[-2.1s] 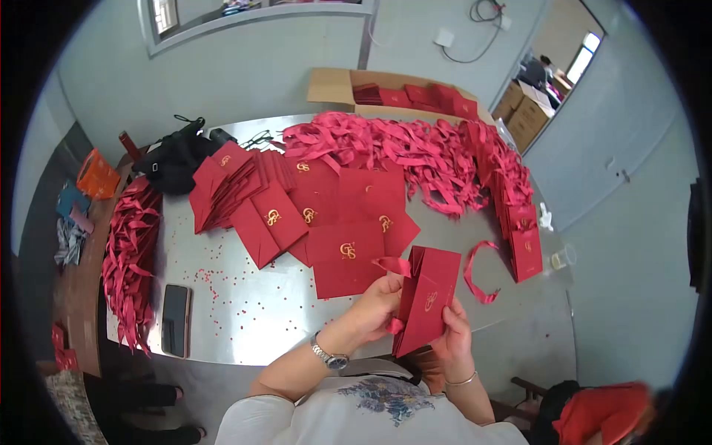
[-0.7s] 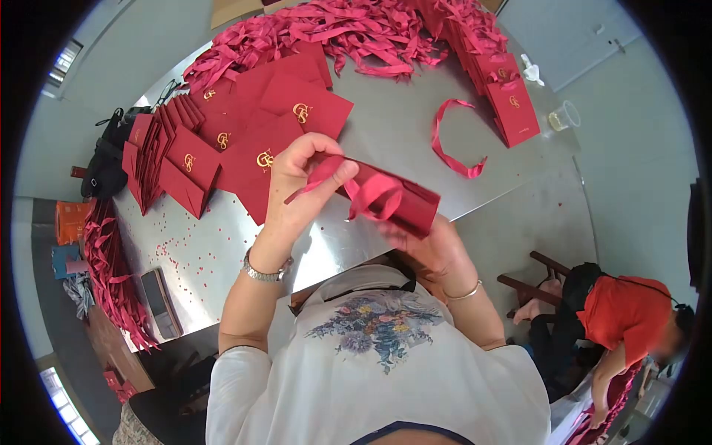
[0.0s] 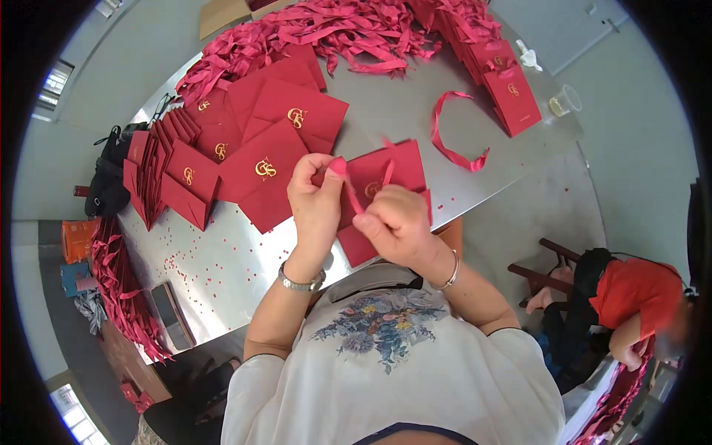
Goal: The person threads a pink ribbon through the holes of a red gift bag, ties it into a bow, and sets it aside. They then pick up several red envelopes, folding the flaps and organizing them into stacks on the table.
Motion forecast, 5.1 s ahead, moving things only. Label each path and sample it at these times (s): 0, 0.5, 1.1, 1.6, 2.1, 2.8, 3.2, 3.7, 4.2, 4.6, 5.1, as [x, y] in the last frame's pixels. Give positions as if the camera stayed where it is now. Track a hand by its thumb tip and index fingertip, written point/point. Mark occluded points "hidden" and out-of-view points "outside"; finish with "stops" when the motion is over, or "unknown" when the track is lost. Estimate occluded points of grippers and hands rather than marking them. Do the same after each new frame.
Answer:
red paper gift bag with gold logo: [384, 189] [380, 191] [372, 212] [367, 219] [376, 240] [368, 244] [366, 243] [365, 242] [357, 248] [360, 250] [363, 244]
pink satin ribbon: [354, 196] [386, 168] [375, 211] [374, 234] [378, 252] [377, 269] [371, 268] [371, 269] [359, 271] [358, 271] [357, 265]
left hand: [337, 166]/[336, 165] [335, 151]/[335, 152] [343, 191]/[336, 190] [332, 212]/[327, 208] [341, 242]/[340, 236] [352, 237]/[354, 218] [351, 229]/[351, 218] [354, 227]/[356, 215] [358, 231]/[363, 229] [365, 231]/[370, 229] [370, 226]/[376, 228]
right hand: [357, 219]/[375, 220] [452, 156]/[440, 147] [377, 168]/[386, 167] [402, 210]/[404, 210] [391, 209]/[398, 220] [372, 226]/[381, 228] [371, 231]/[379, 232] [368, 233]/[377, 233] [371, 242]/[382, 240] [372, 244]/[384, 244] [374, 240]/[388, 235]

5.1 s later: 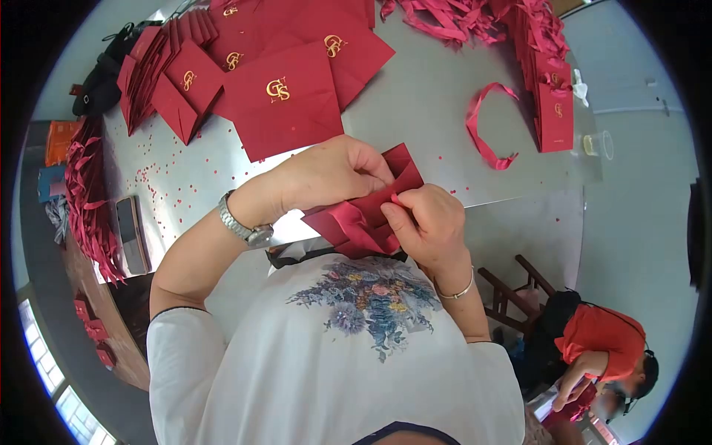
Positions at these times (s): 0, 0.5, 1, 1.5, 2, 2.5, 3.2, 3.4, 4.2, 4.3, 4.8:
red paper gift bag with gold logo: [369, 206] [371, 206] [363, 208] [354, 211] [360, 206] [362, 205] [364, 212] [358, 212] [354, 219] stops
pink satin ribbon: [356, 228] [362, 228] [352, 234] [353, 226] [376, 216] [400, 199] [386, 221] [335, 209] [335, 219] [335, 220] [335, 227]
left hand: [383, 188]/[388, 193] [365, 182]/[380, 184] [361, 190]/[373, 186] [363, 179]/[366, 175] [352, 175]/[359, 173] [325, 198]/[338, 177] [328, 208]/[343, 187] [326, 214]/[339, 190] [321, 212]/[324, 210] [320, 210]/[325, 209] [320, 213]/[325, 218]
right hand: [384, 206]/[401, 205] [394, 196]/[406, 199] [381, 197]/[394, 203] [368, 193]/[385, 183] [433, 181]/[427, 177] [508, 179]/[494, 174] [421, 221]/[439, 192] [332, 220]/[340, 200] [335, 233]/[341, 224] [334, 235]/[340, 223] [327, 239]/[341, 225]

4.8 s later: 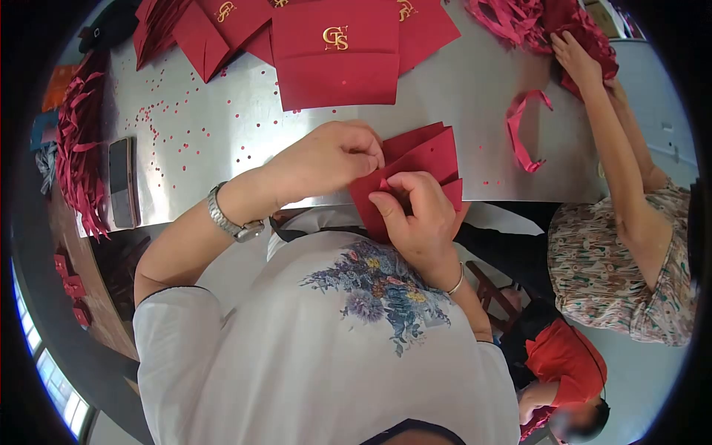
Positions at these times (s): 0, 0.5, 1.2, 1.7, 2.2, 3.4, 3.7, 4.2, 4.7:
red paper gift bag with gold logo: [407, 178] [407, 176] [407, 174] [401, 169] [400, 167] [394, 165] [394, 165] [315, 162] [194, 145]
pink satin ribbon: [385, 184] [386, 193] [385, 181] [385, 173] [382, 173] hidden hidden [518, 204] [514, 122]
left hand: [371, 166]/[374, 173] [375, 175]/[375, 186] [376, 177]/[374, 181] [371, 170]/[374, 175] [373, 162]/[375, 167] [363, 167]/[361, 168] [363, 175]/[362, 162] [246, 158]/[242, 149] [300, 88]/[306, 49]
right hand: [373, 196]/[392, 181] [376, 200]/[393, 189] [383, 188]/[393, 182] [376, 182]/[386, 177] [374, 182]/[386, 175] [369, 176]/[380, 170] [373, 176]/[382, 172] [639, 199]/[622, 210] [451, 94]/[454, 87]

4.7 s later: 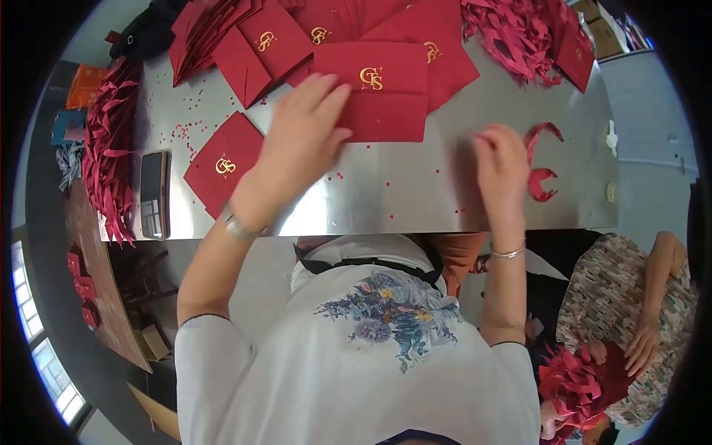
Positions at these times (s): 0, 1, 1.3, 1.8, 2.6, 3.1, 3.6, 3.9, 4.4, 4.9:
pink satin ribbon: [541, 178] [558, 229] stops
red paper gift bag with gold logo: [370, 91] [419, 77] [391, 84] [369, 56] [599, 222] [534, 188] [571, 144] [504, 124] stops
red paper gift bag with gold logo: [441, 59] [441, 59] [441, 59] [441, 59] [441, 59] [441, 59] [441, 59] [426, 67] [484, 91] [506, 104]
left hand: [339, 129]/[346, 91] [404, 107]/[401, 87] [382, 67]/[397, 57] [327, 63]/[379, 53] [469, 220]/[473, 216] [487, 232]/[491, 210] [431, 152]/[427, 108] [375, 75]/[352, 43] [450, 103]/[440, 90] [440, 132]/[420, 82]
right hand: [482, 141]/[485, 134] [485, 131]/[503, 105] [471, 164]/[471, 122] [458, 160]/[459, 125] [602, 265]/[611, 248] [593, 236]/[594, 217] [591, 223]/[590, 206] [555, 201]/[554, 188] [456, 155]/[509, 122] [514, 162]/[515, 137]

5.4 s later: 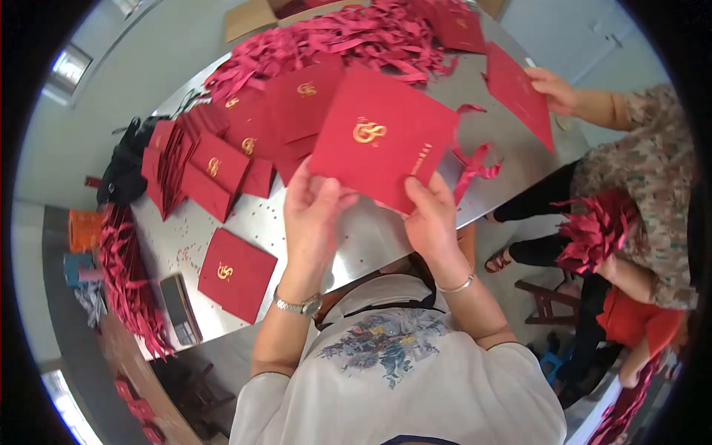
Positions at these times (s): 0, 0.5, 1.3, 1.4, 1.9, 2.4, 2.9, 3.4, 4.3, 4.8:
red paper gift bag with gold logo: [383, 137] [398, 163] [458, 159] [460, 156] [449, 153] [454, 154] [446, 136] [402, 95] [353, 106] [342, 107]
red paper gift bag with gold logo: [303, 100] [303, 100] [304, 92] [285, 73] [210, 86] [203, 94] [235, 117] [256, 115] [253, 116] [272, 114]
left hand: [331, 178]/[317, 155] [362, 195]/[365, 188] [296, 126]/[286, 104] [265, 101]/[258, 92] [188, 124]/[201, 113] [199, 134]/[201, 127] [240, 156]/[237, 147] [253, 159]/[256, 147] [266, 157]/[257, 142] [278, 158]/[269, 143]
right hand: [412, 179]/[403, 157] [432, 196]/[427, 178] [483, 189]/[478, 175] [485, 188]/[481, 173] [474, 180]/[472, 168] [477, 183]/[474, 170] [467, 164]/[466, 149] [422, 127]/[421, 111] [377, 138]/[378, 115] [362, 143]/[364, 116]

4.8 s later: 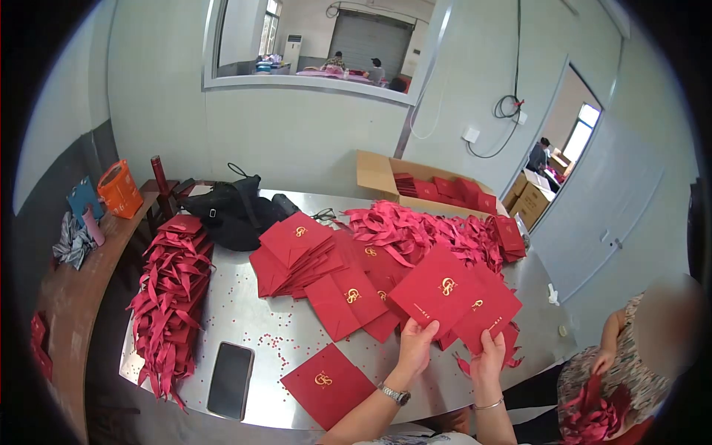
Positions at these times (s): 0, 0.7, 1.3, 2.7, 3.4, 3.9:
red paper gift bag with gold logo: [482, 308] [468, 317] [477, 321] [508, 306] [552, 325] [482, 308]
right hand: [487, 330]/[490, 317] [479, 327]/[479, 317] [490, 323]/[489, 314] [523, 323]/[523, 318] [544, 319]/[540, 308] [505, 320]/[501, 310]

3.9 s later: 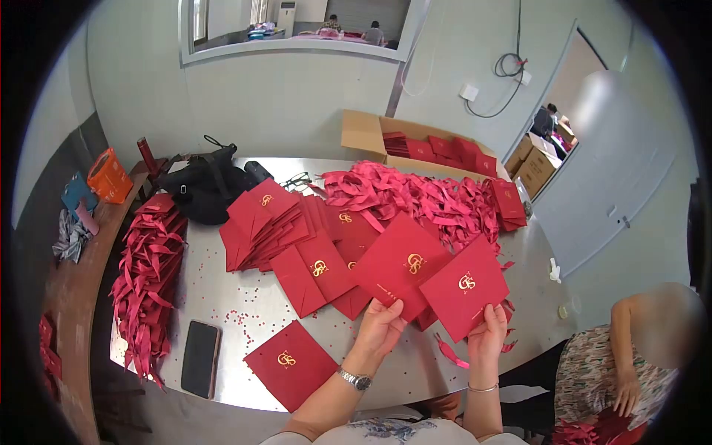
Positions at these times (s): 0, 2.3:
left hand: [400, 301]/[397, 281] [433, 312]/[437, 293]
right hand: [492, 305]/[489, 292] [467, 348]/[466, 339]

